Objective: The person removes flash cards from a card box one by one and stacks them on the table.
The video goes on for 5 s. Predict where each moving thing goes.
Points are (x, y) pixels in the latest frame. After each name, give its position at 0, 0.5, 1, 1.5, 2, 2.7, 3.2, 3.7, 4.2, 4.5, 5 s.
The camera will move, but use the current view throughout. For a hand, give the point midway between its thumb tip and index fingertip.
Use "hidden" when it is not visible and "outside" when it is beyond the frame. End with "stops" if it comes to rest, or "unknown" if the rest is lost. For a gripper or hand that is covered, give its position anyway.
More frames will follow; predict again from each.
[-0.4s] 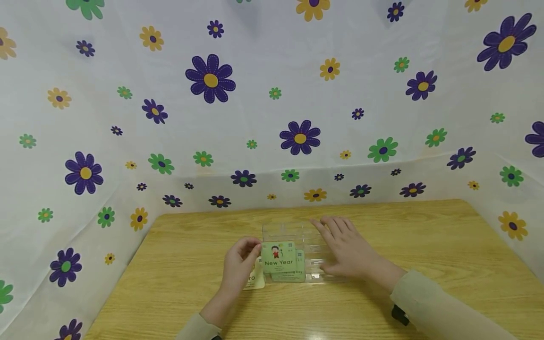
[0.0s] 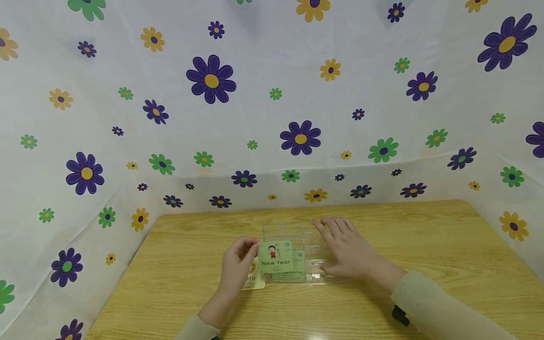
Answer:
green New Year flash card: (275, 257) (272, 258) (268, 257) (263, 257) (255, 257) (248, 259) (244, 264) (244, 267) stops
left hand: (251, 239) (248, 239) (245, 240) (239, 240) (231, 241) (225, 243) (222, 247) (222, 248) stops

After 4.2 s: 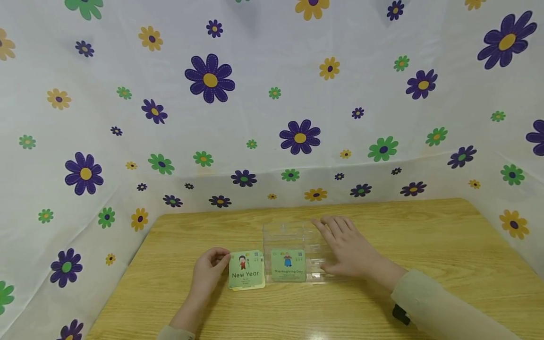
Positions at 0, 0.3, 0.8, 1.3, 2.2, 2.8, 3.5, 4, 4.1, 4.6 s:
left hand: (224, 250) (225, 250) (225, 251) (225, 250) (225, 248) (229, 246) (237, 245) (243, 245) (244, 245) (250, 245)

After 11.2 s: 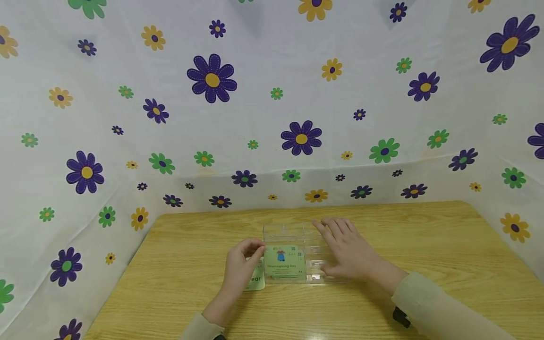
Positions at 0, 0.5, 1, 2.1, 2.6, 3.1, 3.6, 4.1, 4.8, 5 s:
green Thanksgiving Day flash card: (281, 260) (278, 256) (274, 255) (265, 255) (260, 255) (255, 257) (249, 259) (246, 261) (246, 267) (246, 269)
left hand: (257, 242) (254, 237) (251, 237) (242, 237) (237, 237) (233, 238) (227, 240) (224, 242) (225, 248) (225, 249)

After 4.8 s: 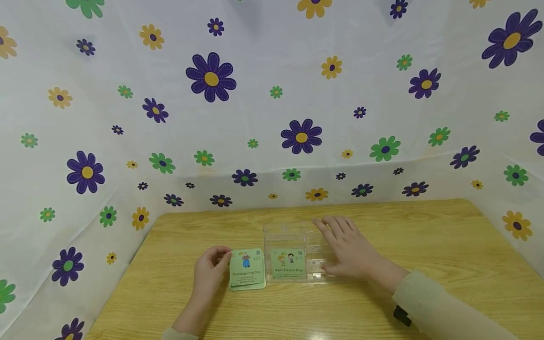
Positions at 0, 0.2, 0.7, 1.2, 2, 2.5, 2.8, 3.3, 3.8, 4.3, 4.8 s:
left hand: (226, 247) (225, 248) (224, 250) (226, 250) (226, 250) (225, 249) (225, 247) (227, 246) (231, 245) (236, 245) (242, 245)

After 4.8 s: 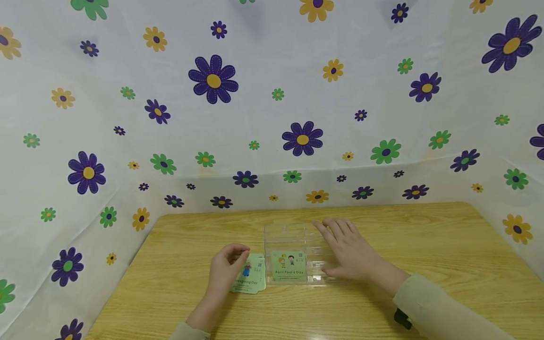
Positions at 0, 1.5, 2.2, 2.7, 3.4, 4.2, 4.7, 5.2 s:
left hand: (242, 246) (256, 247) (260, 245) stops

